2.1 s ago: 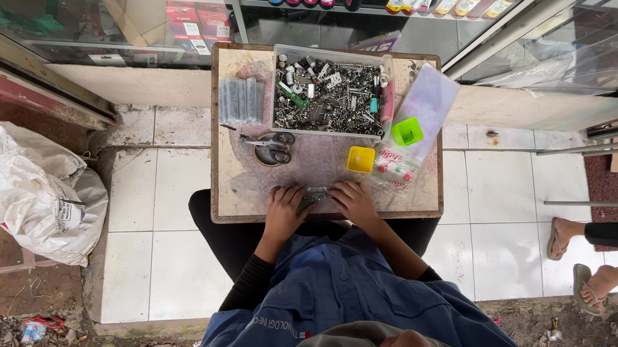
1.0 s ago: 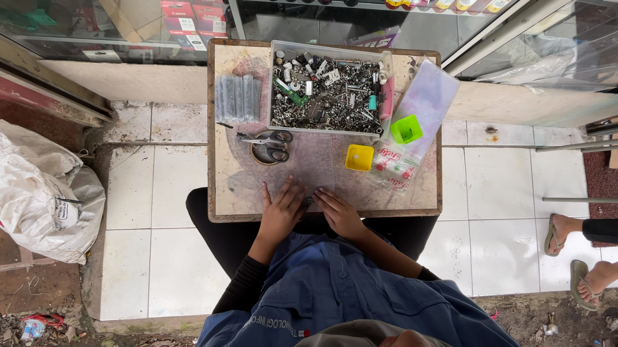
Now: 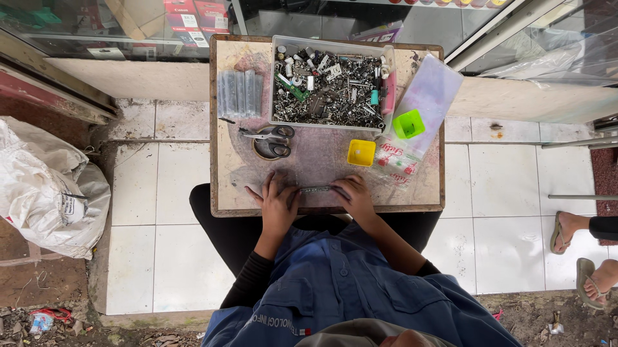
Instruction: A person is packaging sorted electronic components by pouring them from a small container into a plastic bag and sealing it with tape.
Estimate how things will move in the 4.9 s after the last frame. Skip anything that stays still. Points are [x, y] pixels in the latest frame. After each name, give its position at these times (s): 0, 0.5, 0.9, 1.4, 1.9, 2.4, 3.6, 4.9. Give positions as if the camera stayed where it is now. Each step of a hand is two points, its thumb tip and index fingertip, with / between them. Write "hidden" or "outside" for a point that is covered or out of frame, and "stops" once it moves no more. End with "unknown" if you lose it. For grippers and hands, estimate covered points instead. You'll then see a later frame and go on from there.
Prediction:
left hand: [299, 191]/[296, 191] [298, 185]/[291, 189] [298, 183]/[290, 189] [304, 199]/[309, 185] [301, 191]/[299, 185] stops
right hand: [331, 189]/[329, 182] [330, 184]/[328, 181] [331, 184]/[329, 177] [326, 193]/[316, 181] [330, 187]/[332, 183] [330, 184]/[327, 178] stops

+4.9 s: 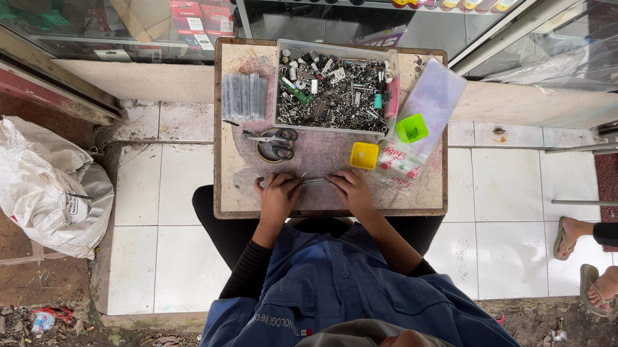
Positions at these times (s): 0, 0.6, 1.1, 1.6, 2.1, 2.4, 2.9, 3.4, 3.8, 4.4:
small clear plastic bag of components: [314, 180] [315, 176] [310, 171] [308, 167] [306, 166] [306, 168] [310, 170] stops
black-handled scissors: [274, 140] [274, 140] [274, 140] [274, 140] [274, 140] [274, 140] [267, 140] [351, 175] [332, 185] [343, 184]
roll of clear tape: [273, 147] [273, 147] [273, 147] [273, 147] [273, 147] [273, 147] [273, 147] [296, 156] [307, 160] [309, 175]
left hand: [302, 185]/[301, 183] [302, 185]/[304, 178] [298, 174]/[297, 171] [296, 167]/[298, 164] [298, 175]/[292, 166] [257, 154]/[253, 149] [266, 171]/[267, 160] [286, 169]/[289, 165] [296, 173]/[300, 160] [293, 173]/[302, 172]
right hand: [330, 182]/[328, 178] [323, 183]/[321, 179] [322, 170]/[320, 165] [316, 172]/[315, 166] [319, 173]/[316, 165] [315, 168]/[308, 162] [285, 153]/[274, 133] [344, 191]/[338, 167] [319, 193]/[327, 170] [324, 191]/[331, 175]

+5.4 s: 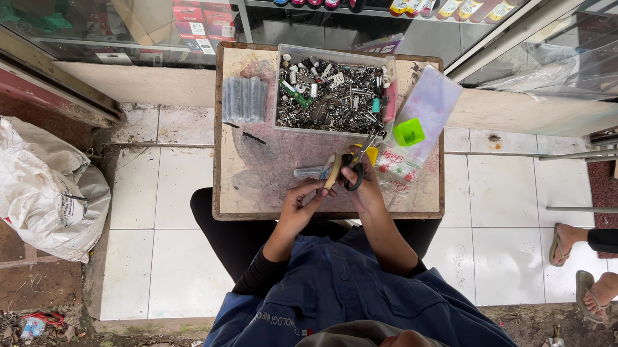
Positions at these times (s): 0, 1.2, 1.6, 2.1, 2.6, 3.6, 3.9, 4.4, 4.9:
black-handled scissors: [356, 165] [358, 168] [363, 163] [350, 172] [334, 181] [335, 185] [342, 181] [348, 169] [348, 167]
roll of clear tape: [332, 171] [324, 168] [327, 158] [300, 157] [320, 160] [322, 161] [329, 156] [333, 154] [334, 154]
left hand: [331, 190]/[334, 182] [320, 194]/[321, 197] [317, 184]/[322, 173] [307, 169]/[309, 165] [309, 173]/[300, 158] [298, 174]/[299, 171] [302, 180]/[304, 179] [310, 167]/[325, 179] [321, 182]/[324, 180]
right hand: [342, 167]/[349, 151] [339, 174]/[354, 149] [345, 165]/[357, 141] [334, 171]/[350, 153] [321, 184]/[327, 171] [336, 186]/[326, 174] [340, 175]/[333, 165] [337, 166]/[334, 165] [339, 166]/[338, 165]

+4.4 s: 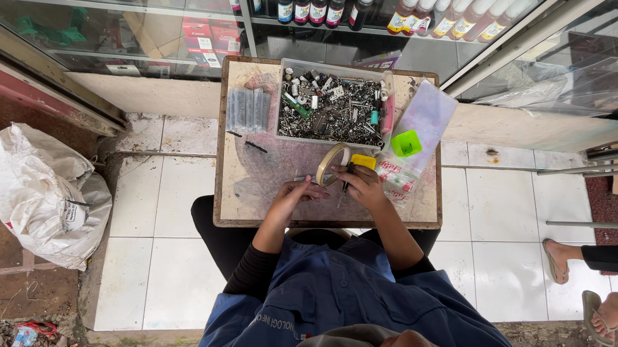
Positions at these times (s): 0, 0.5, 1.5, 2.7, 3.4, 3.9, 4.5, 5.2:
black-handled scissors: [348, 178] [348, 176] [367, 195] [345, 229] [344, 213] [325, 208] [314, 216] [309, 216]
roll of clear tape: [333, 164] [335, 164] [306, 161] [318, 192] [286, 180] [297, 172] [307, 185] [318, 199]
left hand: [311, 176]/[325, 188] [321, 191]/[324, 189] [315, 189]/[308, 188] [318, 201]/[314, 200] [282, 184]/[277, 178] [280, 179]/[279, 178] [288, 200]/[287, 199] [295, 200]/[297, 204]
right hand: [337, 175]/[334, 174] [339, 175]/[338, 175] [356, 207]/[352, 176] [337, 240]/[326, 218] [336, 229]/[329, 205] [312, 221]/[306, 198] [305, 227]/[298, 218] [303, 225]/[297, 218]

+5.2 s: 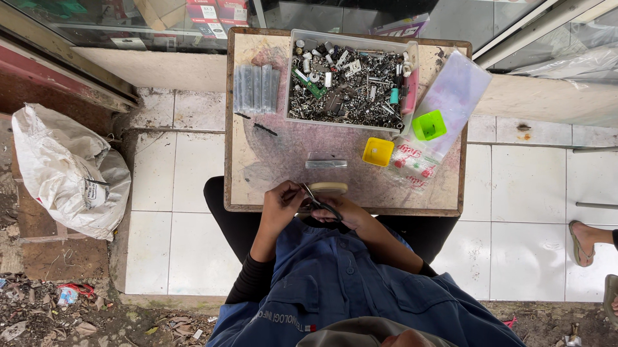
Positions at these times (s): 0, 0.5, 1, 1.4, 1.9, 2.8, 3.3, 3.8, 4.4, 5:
black-handled scissors: [319, 203] [319, 204] [316, 204] [312, 195] [345, 194] [323, 138] [267, 145] stops
roll of clear tape: [327, 188] [320, 175] [318, 179] [324, 181] [272, 148] [269, 144] stops
left hand: [303, 189]/[306, 193] [305, 192]/[308, 196] [299, 194]/[303, 197] [300, 197]/[292, 186] [262, 161]/[242, 164] [292, 170]/[285, 153] [304, 180]/[306, 168] [312, 172]/[313, 153] [314, 165]/[316, 143] [316, 163]/[320, 136]
right hand: [312, 212]/[306, 205] [313, 211]/[307, 201] [308, 215]/[310, 214] [304, 204]/[312, 202] [348, 206]/[338, 171] [330, 144]/[322, 117] [282, 149]/[270, 140] [339, 152]/[333, 145] [339, 161]/[338, 157] [345, 164]/[348, 152]

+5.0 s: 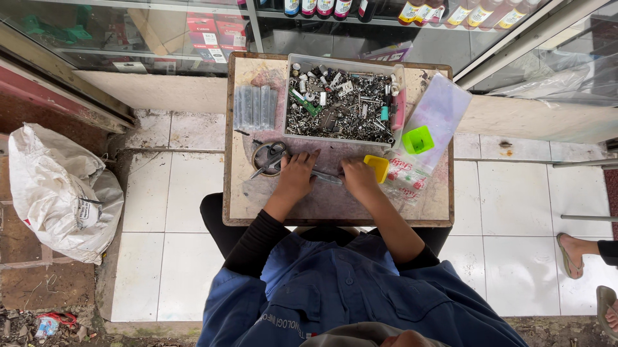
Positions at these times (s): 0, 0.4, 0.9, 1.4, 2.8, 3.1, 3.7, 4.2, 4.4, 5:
small yellow container: [376, 169] [377, 171] [374, 172] [375, 174] [367, 184] [370, 194] stops
left hand: [314, 177]/[317, 151] [313, 176]/[319, 150] [313, 177]/[320, 145] [316, 183]/[327, 173] [314, 183]/[323, 167] [315, 183]/[319, 167] [315, 182]/[323, 168] [312, 182]/[320, 172] stops
right hand: [342, 178]/[344, 167] [339, 179]/[337, 165] [327, 180]/[327, 176] [334, 173]/[330, 170] [335, 183]/[332, 179] [331, 184]/[328, 181] [330, 186]/[327, 184] [330, 186]/[329, 188] [331, 188]/[329, 189] [323, 201]/[323, 176]

